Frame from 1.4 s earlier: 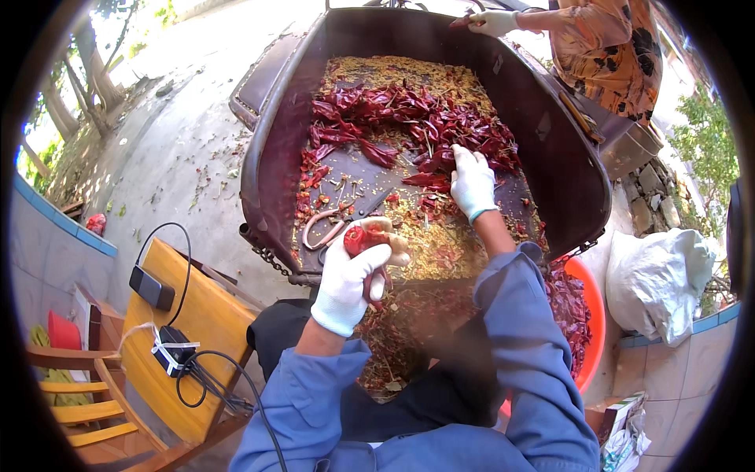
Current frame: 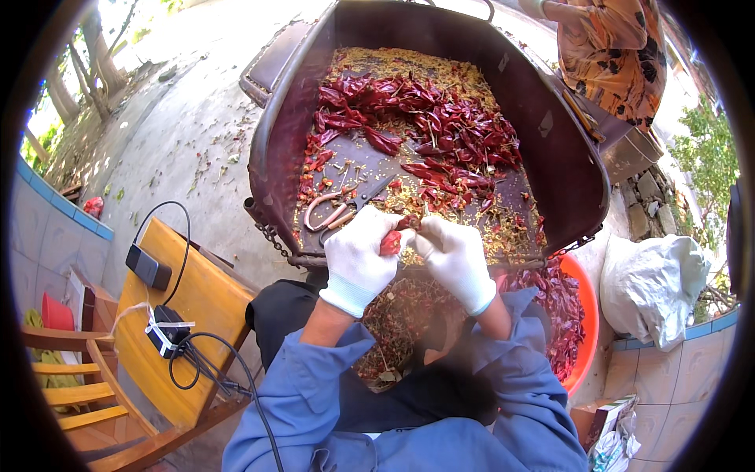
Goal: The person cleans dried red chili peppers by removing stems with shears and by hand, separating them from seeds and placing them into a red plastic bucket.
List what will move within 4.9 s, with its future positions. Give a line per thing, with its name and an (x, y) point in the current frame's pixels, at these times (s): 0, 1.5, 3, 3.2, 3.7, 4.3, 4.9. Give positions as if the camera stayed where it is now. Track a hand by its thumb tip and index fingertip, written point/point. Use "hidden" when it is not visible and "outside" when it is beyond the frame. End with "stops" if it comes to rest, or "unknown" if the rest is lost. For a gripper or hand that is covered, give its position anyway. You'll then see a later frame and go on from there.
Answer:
bunch of dried red chili peppers: (394, 238) (361, 236) (374, 227) (385, 241) (394, 248) (389, 257) (406, 259)
left hand: (408, 236)/(399, 221) (372, 210)/(385, 226) (385, 220)/(375, 212) (389, 232)/(389, 220) (412, 252)/(411, 224) (404, 241)/(405, 239) (412, 227)/(412, 228)
right hand: (417, 238)/(420, 229) (469, 176)/(469, 164) (433, 206)/(432, 189) (404, 224)/(414, 222) (414, 245)/(416, 236) (496, 183)/(484, 190) (429, 318)/(430, 297)

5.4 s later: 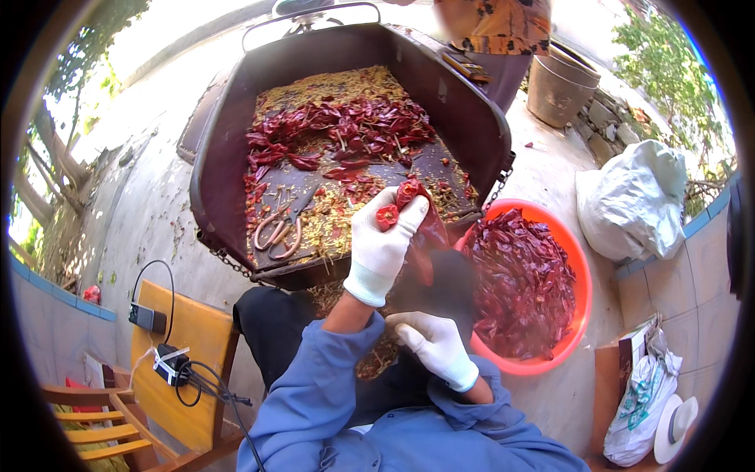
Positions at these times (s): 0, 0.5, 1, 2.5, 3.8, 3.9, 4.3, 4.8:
broad dried red chili pepper: hidden hidden hidden (325, 195) (328, 202) (329, 200) (304, 201) (314, 206)
chili stem cap with seed core: hidden hidden hidden hidden hidden hidden (371, 158) (376, 142)
left hand: (421, 201)/(421, 199) (470, 214)/(460, 191) (321, 185)/(329, 180) (333, 205)/(330, 189) (331, 215)/(327, 205) (334, 213)/(332, 205) (305, 200)/(312, 190) (390, 238)/(387, 223)
right hand: (399, 330)/(391, 321) (424, 333)/(412, 330) (415, 181)/(409, 173) (337, 194)/(334, 188) (337, 195)/(332, 187) (344, 185)/(337, 183) (380, 147)/(374, 149) (386, 140)/(379, 138)

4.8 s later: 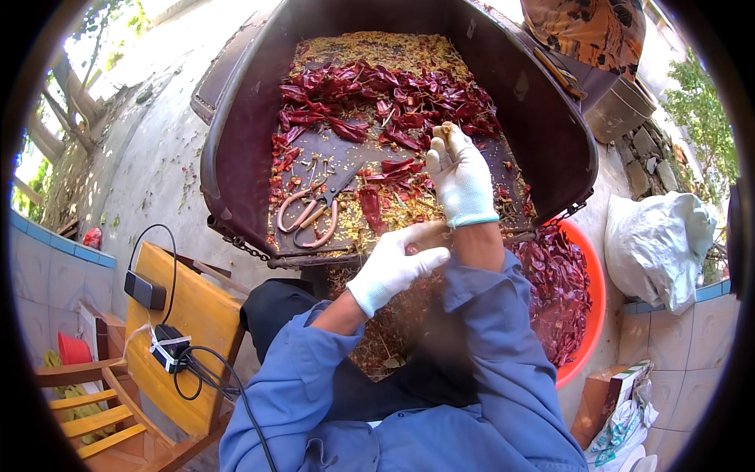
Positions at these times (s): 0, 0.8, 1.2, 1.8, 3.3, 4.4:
chili stem cap with seed core: (445, 130) (372, 216) (367, 237) (377, 216) (378, 227) (382, 234)
left hand: (444, 253)/(440, 229) (380, 228)/(369, 213) (386, 245)/(379, 232) (373, 225)/(366, 204) (378, 239)/(375, 217) (375, 235)/(377, 240)
right hand: (457, 131)/(449, 126) (381, 223)/(377, 204) (379, 239)/(374, 225) (387, 222)/(382, 204) (387, 227)/(393, 220) (389, 241)/(388, 230)

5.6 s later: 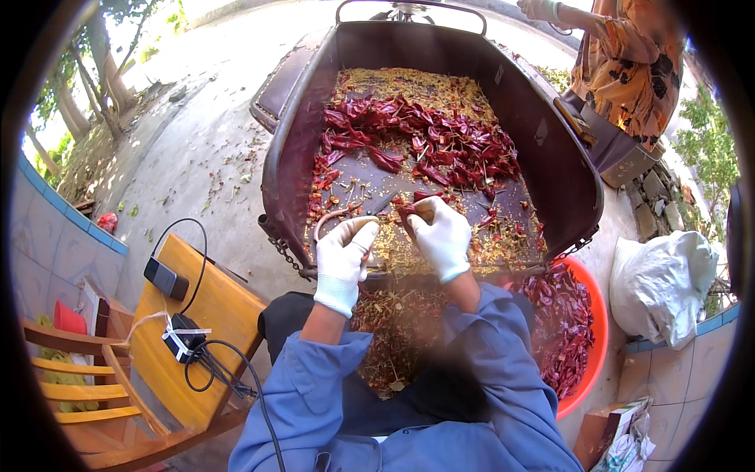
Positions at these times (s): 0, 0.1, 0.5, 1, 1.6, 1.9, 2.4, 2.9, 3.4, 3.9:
broad dried red chili pepper: (406, 216) (409, 215) (412, 221) (416, 230) (422, 242) (382, 233) (379, 248) hidden hidden hidden
pointed dried red chili pepper: hidden hidden (427, 196) (427, 196) (427, 196) (427, 196) (428, 177) (415, 196) (419, 216) (417, 243)
left hand: (374, 225)/(377, 221) (390, 230)/(385, 219) (430, 239)/(420, 222) (425, 241)/(423, 224) (427, 236)/(429, 242) (366, 208)/(381, 221) (386, 211)/(391, 211) (424, 229)/(411, 212) (410, 231)/(400, 223) (420, 252)/(417, 240)
right hand: (411, 217)/(420, 211) (416, 223)/(422, 214) (425, 249)/(433, 231) (431, 238)/(435, 221) (455, 220)/(440, 222) (472, 194)/(467, 193) (439, 192)/(444, 188) (425, 219)/(423, 222) (427, 232)/(436, 211) (428, 240)/(434, 234)

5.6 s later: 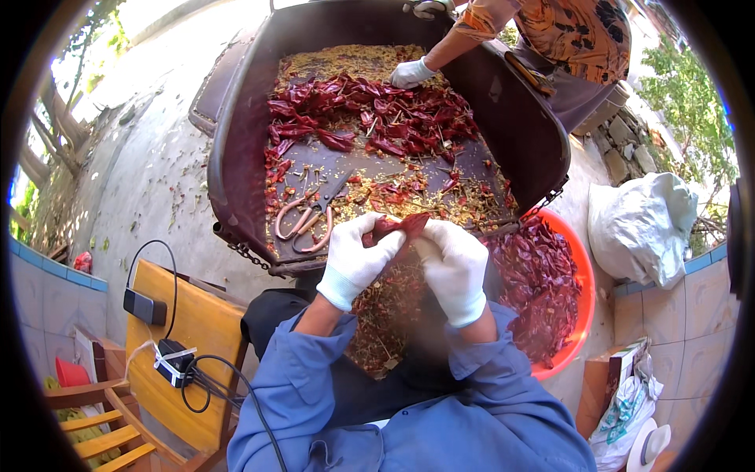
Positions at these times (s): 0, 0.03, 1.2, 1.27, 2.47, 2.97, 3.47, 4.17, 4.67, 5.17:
dark dried red chili pepper: hidden hidden hidden hidden hidden (377, 221) (391, 222) (354, 222) (346, 219) hidden
flat dried red chili pepper: hidden hidden hidden hidden hidden hidden (395, 168) (395, 168) (398, 167) (386, 210)
left hand: (400, 236)/(396, 229) (400, 237)/(396, 230) (420, 209)/(424, 201) (385, 194)/(390, 187) (366, 191)/(372, 182) (399, 225)/(398, 203) (392, 231)/(388, 218) (346, 197)/(360, 184) (371, 210)/(366, 188) (394, 225)/(386, 198)
right hand: (417, 238)/(420, 225) (416, 239)/(419, 227) (451, 321)/(446, 308) (434, 320)/(427, 306) (408, 149)/(405, 143) (398, 211)/(381, 201) (401, 214)/(395, 208) (412, 180)/(418, 167) (407, 171)/(412, 182) (413, 205)/(403, 208)

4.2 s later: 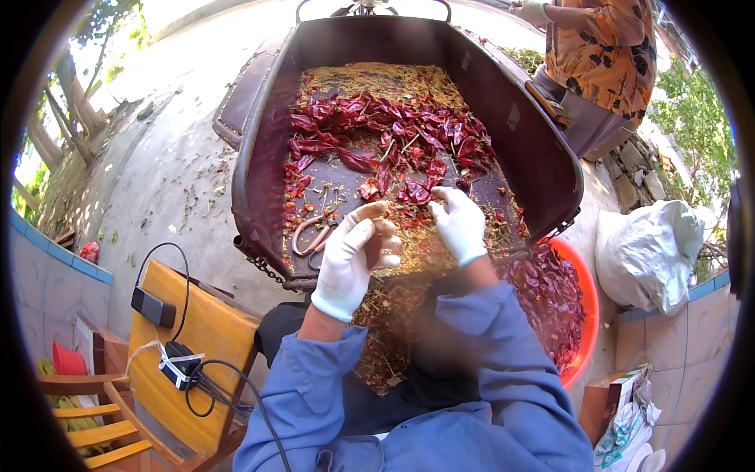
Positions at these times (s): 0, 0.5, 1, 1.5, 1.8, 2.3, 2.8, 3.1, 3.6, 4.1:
flat dried red chili pepper: (414, 192) (418, 193) (406, 236) (415, 249) (403, 253) (395, 250) (344, 237) (343, 237) hidden hidden
small dried red chili piece: (368, 189) (368, 189) (368, 189) (368, 189) (368, 189) (368, 189) (371, 183) (375, 198) (381, 237) (394, 246)
left hand: (367, 221)/(381, 208) (390, 234)/(386, 212) (412, 250)/(405, 223) (388, 243)/(382, 219) (418, 264)/(407, 232) (407, 259)/(406, 252) (368, 227)/(374, 239) (367, 229)/(365, 221) (388, 241)/(380, 230) (393, 251)/(391, 245)
right hand: (430, 205)/(436, 192) (426, 196)/(429, 206) (431, 232)/(421, 234) (431, 239)/(432, 227) (419, 246)/(420, 233) (425, 217)/(413, 215) (368, 189)/(379, 171) (381, 195)/(379, 166) (406, 247)/(388, 218) (401, 242)/(407, 240)

